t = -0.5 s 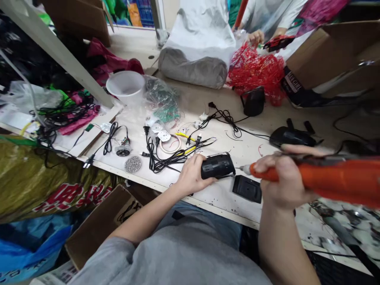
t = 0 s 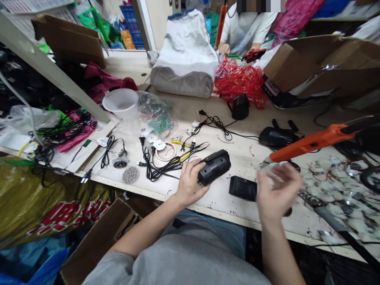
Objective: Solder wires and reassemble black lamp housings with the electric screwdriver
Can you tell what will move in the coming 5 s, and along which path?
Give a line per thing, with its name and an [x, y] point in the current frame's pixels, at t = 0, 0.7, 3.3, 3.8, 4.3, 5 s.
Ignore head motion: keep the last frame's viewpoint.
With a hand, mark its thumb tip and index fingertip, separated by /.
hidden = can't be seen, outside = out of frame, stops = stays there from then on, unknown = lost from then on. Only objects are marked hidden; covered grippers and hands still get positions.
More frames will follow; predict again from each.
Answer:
black lamp housing: [214, 167] [222, 169] [70, 134] stops
black lamp housing: [239, 107] [239, 107] [239, 107] [240, 106] [249, 80] hidden
black power cord: [215, 123] [215, 123] [215, 123] [215, 123] [221, 126] [233, 124]
left hand: [208, 180]/[206, 164] [215, 193]/[202, 168] [169, 166]/[161, 158] unknown
right hand: [253, 170]/[281, 161] [220, 188]/[233, 158] [229, 129]/[232, 130] [239, 105]/[247, 104] [256, 79]/[252, 83] unknown

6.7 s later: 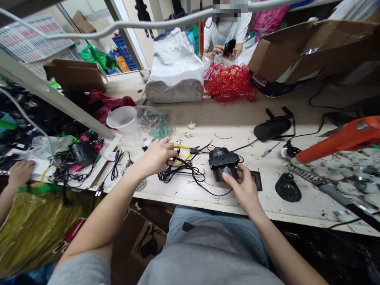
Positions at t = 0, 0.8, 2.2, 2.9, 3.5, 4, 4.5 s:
orange electric screwdriver: [338, 139] [338, 139] [350, 138] [328, 148] [299, 161] [304, 176] [296, 170]
black lamp housing: [223, 164] [217, 179] [224, 175] stops
black power cord: [189, 168] [182, 160] stops
left hand: [169, 158]/[173, 160] [210, 202]/[210, 159] [269, 210]/[267, 199] [253, 200]/[250, 185] [231, 188]/[223, 171] [228, 187]/[222, 169] [226, 185]/[220, 175]
right hand: [223, 172]/[232, 164] [215, 193]/[231, 173] [308, 145]/[349, 134] unknown

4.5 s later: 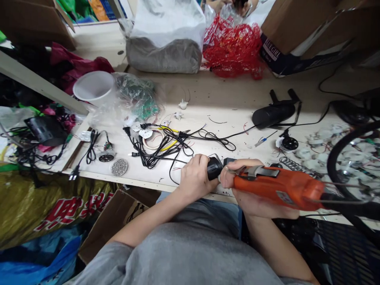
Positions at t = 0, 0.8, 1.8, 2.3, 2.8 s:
orange electric screwdriver: [320, 186] hidden hidden hidden [272, 166]
black lamp housing: [213, 168] [213, 169] [207, 167] [174, 180] [179, 181]
black lamp housing cover: [214, 166] [212, 167] [203, 165] [151, 188] [153, 195]
left hand: [213, 174]/[208, 164] [218, 178]/[207, 165] [219, 184]/[208, 160] [207, 182]/[202, 170] [212, 182]/[210, 177]

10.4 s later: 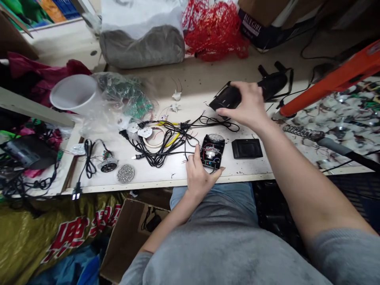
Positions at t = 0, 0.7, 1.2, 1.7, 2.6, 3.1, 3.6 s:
black lamp housing: [212, 153] [211, 149] [212, 147] [211, 145] [210, 153] [210, 153] [209, 149]
black lamp housing cover: [226, 98] [216, 106] stops
left hand: [223, 165]/[196, 144] [226, 158]/[199, 134] [230, 156]/[198, 131] [231, 153]/[195, 128] [226, 165]/[201, 145] [225, 165]/[203, 148] [228, 158]/[198, 137]
right hand: [216, 112]/[230, 87] [239, 136]/[233, 135] [226, 143]/[222, 141] [222, 140]/[220, 140] [221, 151]/[216, 149] [222, 151]/[215, 149] [220, 144]/[216, 147]

